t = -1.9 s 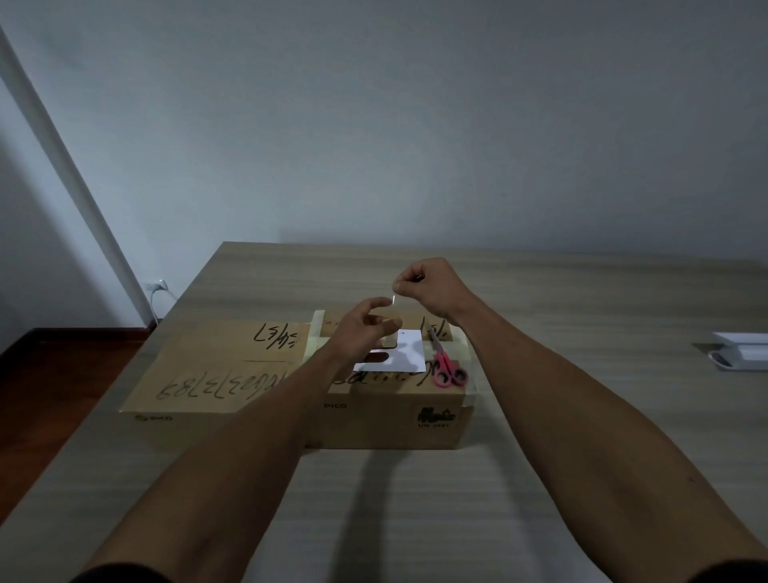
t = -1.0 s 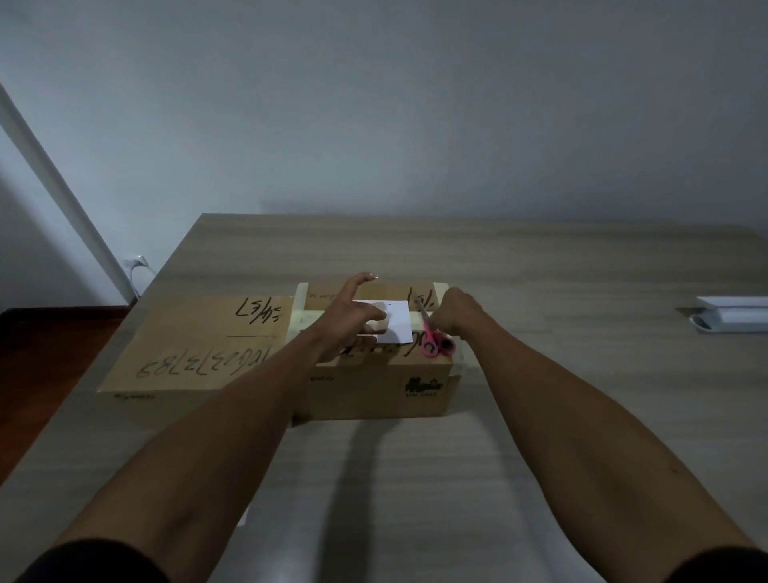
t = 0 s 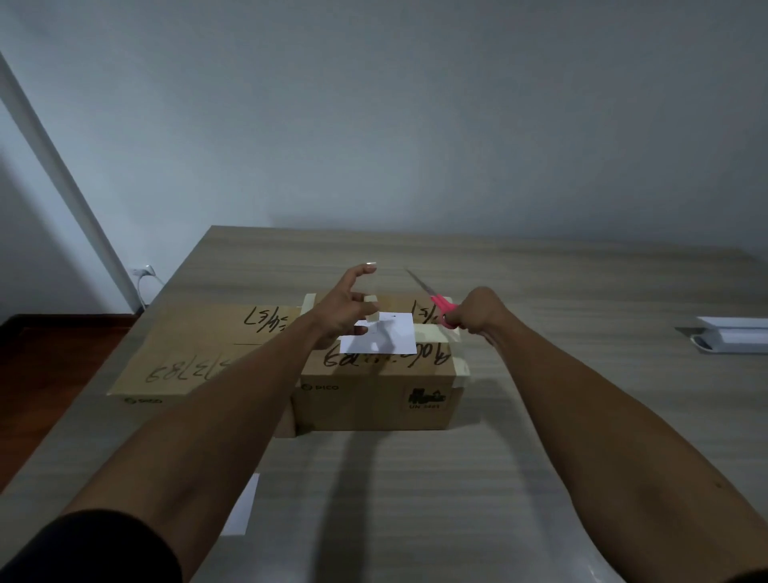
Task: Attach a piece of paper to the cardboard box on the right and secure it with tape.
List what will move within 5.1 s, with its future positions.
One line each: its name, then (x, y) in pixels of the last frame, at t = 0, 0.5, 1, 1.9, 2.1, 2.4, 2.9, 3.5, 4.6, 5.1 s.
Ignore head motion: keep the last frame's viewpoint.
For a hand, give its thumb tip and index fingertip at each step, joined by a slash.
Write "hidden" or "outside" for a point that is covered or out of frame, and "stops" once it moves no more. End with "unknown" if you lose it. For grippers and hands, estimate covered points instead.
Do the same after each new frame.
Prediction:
pink-handled scissors: (439, 302) (411, 308) (418, 323) (438, 348) stops
small roll of clear tape: (370, 310) (360, 310) (361, 320) (347, 335) (361, 330) (372, 332) (368, 337) (352, 311) (373, 328) (382, 333)
left hand: (378, 308)/(378, 271) (366, 310)/(372, 273) (366, 327)/(383, 291) (355, 341)/(355, 284) (363, 339)/(368, 284) (378, 337)/(386, 285) (377, 328)/(358, 294) (389, 305)/(346, 289) (400, 333)/(364, 307) (409, 347)/(370, 315)
right hand: (444, 327)/(462, 325) (424, 330)/(430, 335) (431, 338)/(442, 344) (441, 340)/(447, 338) (407, 293)/(406, 284) (388, 285)/(385, 274) (397, 286)/(397, 295) (403, 294)/(402, 299) (413, 332)/(430, 337) (417, 349)/(430, 339)

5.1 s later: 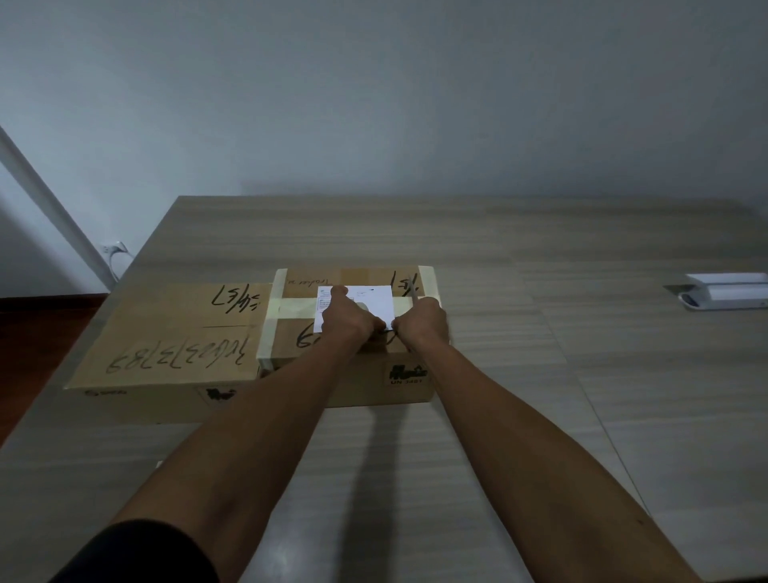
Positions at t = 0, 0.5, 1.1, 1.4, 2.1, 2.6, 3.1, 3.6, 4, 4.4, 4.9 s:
pink-handled scissors: (415, 299) (415, 299) (415, 299) (415, 299) (415, 299) (415, 299) (415, 299) (415, 299) (415, 299) (418, 318) (424, 309)
small roll of clear tape: (359, 309) (362, 312) hidden hidden (368, 291) (369, 294) (369, 298) (376, 301) (373, 306) (370, 295) (350, 291)
left hand: (387, 322)/(346, 290) (388, 328)/(346, 292) (384, 325)/(330, 286) (385, 327)/(338, 279) (370, 297)/(350, 252) (375, 291)/(353, 263) (377, 293)/(372, 287) (386, 292)/(384, 266) (383, 301)/(383, 274) (379, 294)/(374, 264) (359, 285)/(356, 260)
right hand: (395, 325)/(410, 313) (399, 327)/(409, 317) (387, 329)/(412, 317) (405, 316)/(418, 312) (392, 284)/(378, 276) (379, 278)/(379, 280) (379, 264)/(378, 266) (380, 263)/(378, 262) (417, 289)/(422, 291) (417, 336)/(433, 324) (423, 328)/(439, 316)

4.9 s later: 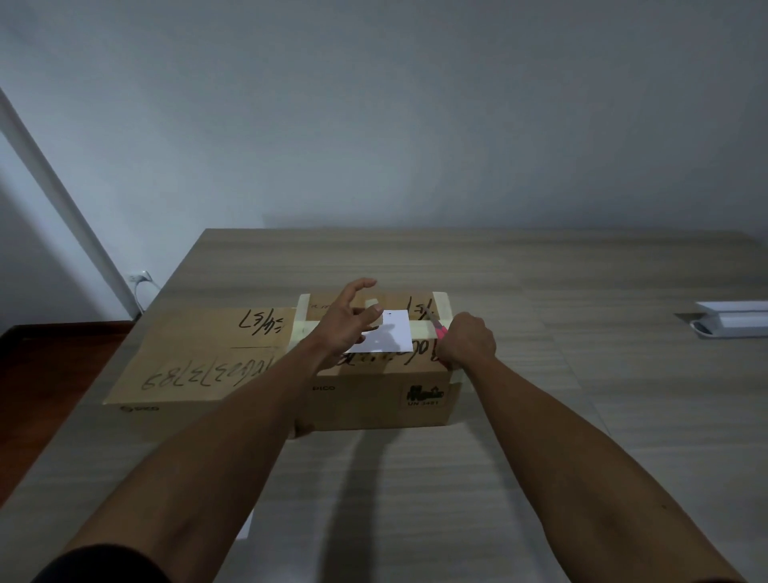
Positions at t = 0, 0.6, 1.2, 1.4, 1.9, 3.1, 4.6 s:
pink-handled scissors: (440, 331) (423, 308) (420, 318) (422, 318) (439, 332) (418, 332) (418, 332)
small roll of clear tape: (372, 313) (363, 305) (370, 311) (371, 315) (373, 326) (386, 328) (313, 336)
left hand: (381, 307)/(378, 284) (370, 306)/(369, 278) (376, 321)/(387, 293) (375, 324)/(389, 297) (379, 328)/(376, 279) (393, 330)/(380, 270) (339, 338)/(306, 316)
right hand: (440, 350)/(455, 338) (430, 328)/(435, 331) (439, 334)/(437, 336) (441, 334)/(440, 337) (437, 347)/(455, 343) (383, 287)/(386, 292) (351, 343)/(362, 344)

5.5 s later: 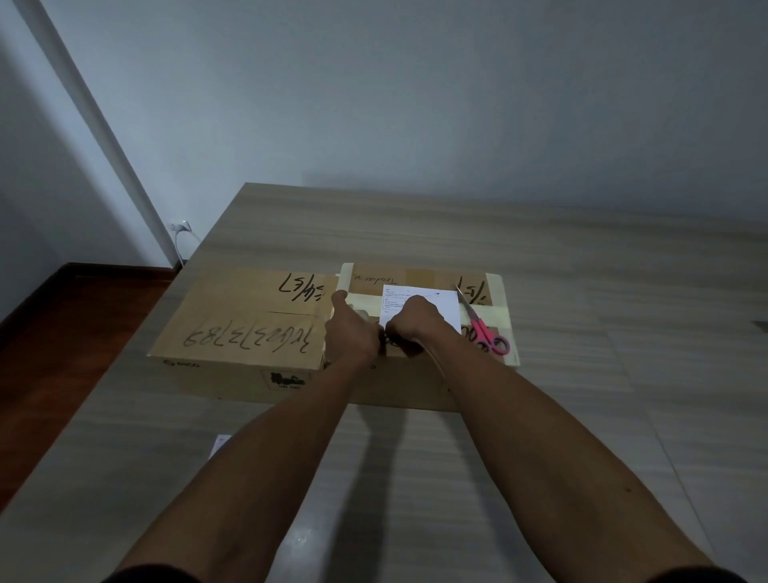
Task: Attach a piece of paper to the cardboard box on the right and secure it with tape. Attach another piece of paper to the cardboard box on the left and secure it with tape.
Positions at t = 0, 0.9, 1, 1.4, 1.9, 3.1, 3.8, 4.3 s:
pink-handled scissors: (480, 328) (470, 315) (472, 318) (459, 327) (363, 390) (288, 488) (292, 506) (292, 506)
small roll of clear tape: (361, 317) (360, 318) (362, 320) (354, 328) (279, 391) (173, 486) stops
white printed paper label: (221, 445) (221, 445) (221, 445) (221, 445) (221, 445) (221, 445) (217, 466) (218, 460)
left hand: (380, 330)/(343, 295) (366, 320)/(358, 297) (370, 325)/(360, 299) (365, 339)/(350, 312) (294, 402)/(276, 371) (175, 505)/(176, 472) (201, 478)/(217, 438) (210, 451)/(211, 440)
right hand: (394, 336)/(398, 329) (476, 319)/(481, 313) (475, 328)/(480, 323) (454, 333)/(464, 335) (359, 396)/(371, 395) (283, 501)/(302, 494) (271, 486)/(278, 433) (271, 467)/(274, 447)

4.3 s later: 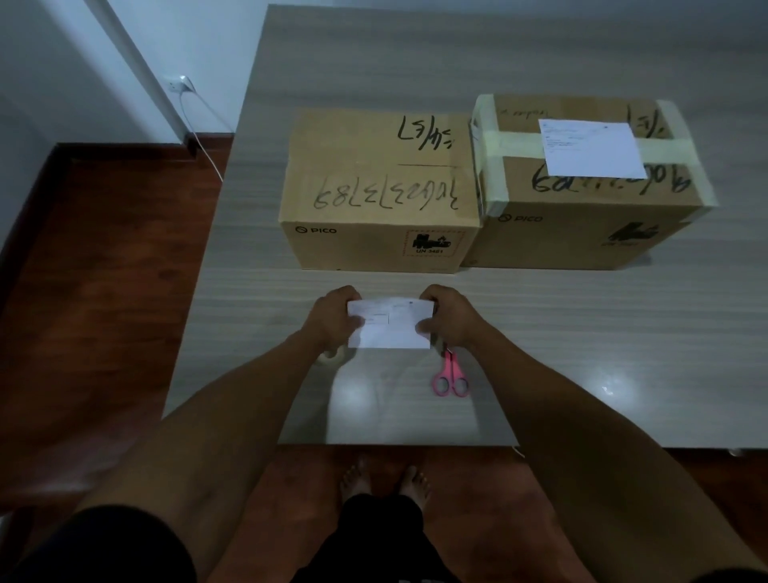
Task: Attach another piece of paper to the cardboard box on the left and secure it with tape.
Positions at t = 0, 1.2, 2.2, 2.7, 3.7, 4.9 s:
pink-handled scissors: (450, 365) (450, 365) (450, 365) (450, 365) (445, 352) (443, 189)
small roll of clear tape: (332, 353) (332, 353) (332, 353) (332, 353) (333, 352) (352, 173)
white printed paper label: (390, 325) (390, 155) (380, 158) (390, 159) stops
left hand: (357, 319)/(355, 310) (343, 161)/(345, 145) (345, 170)/(349, 161) (338, 222)/(334, 212) (343, 363)/(331, 335) (365, 190)/(343, 151)
right hand: (423, 330)/(423, 312) (431, 160)/(435, 141) (422, 168)/(422, 176) (421, 206)/(422, 211) (446, 345)/(455, 341) (444, 176)/(445, 174)

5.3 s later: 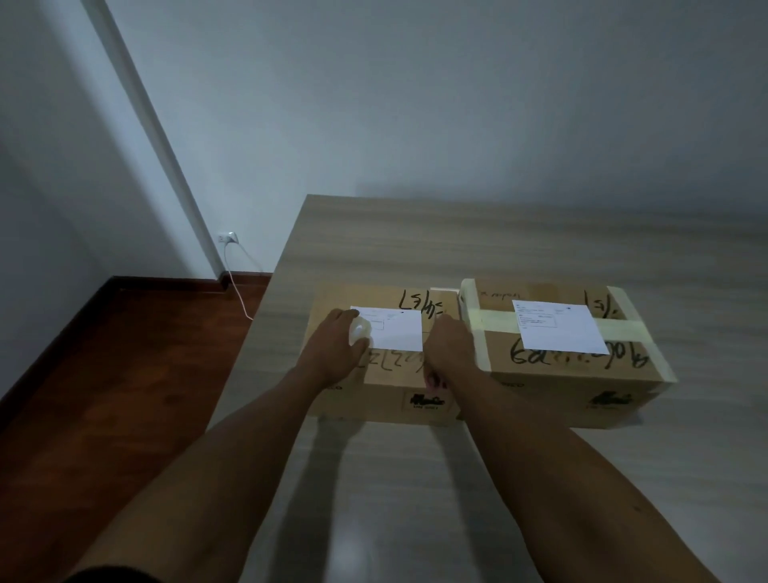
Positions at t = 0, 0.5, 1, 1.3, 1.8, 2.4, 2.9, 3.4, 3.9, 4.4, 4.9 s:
pink-handled scissors: (433, 355) (440, 360) (440, 360) (440, 360) (440, 360) (440, 360) (440, 360) (440, 360) (440, 360) (438, 350) (423, 310)
small roll of clear tape: (359, 331) (373, 308) (388, 299) (387, 303) (385, 307) (382, 311) (388, 313) (394, 313) (387, 315) (402, 329) (372, 320)
left hand: (365, 338)/(354, 311) (382, 313)/(370, 300) (391, 299)/(380, 304) (392, 300)/(382, 308) (384, 290)/(359, 313) (393, 303)/(385, 284) (398, 305)/(394, 283) (404, 305)/(401, 269) (395, 304)/(390, 271) (408, 330)/(405, 286) (378, 319)/(379, 276)
right hand: (436, 348)/(438, 341) (401, 304)/(395, 291) (403, 293)/(397, 290) (402, 295)/(398, 296) (410, 274)/(416, 289) (408, 263)/(418, 277) (401, 261)/(407, 270) (399, 260)/(403, 266) (439, 334)/(447, 329) (432, 381)/(445, 362) (422, 338)/(431, 340)

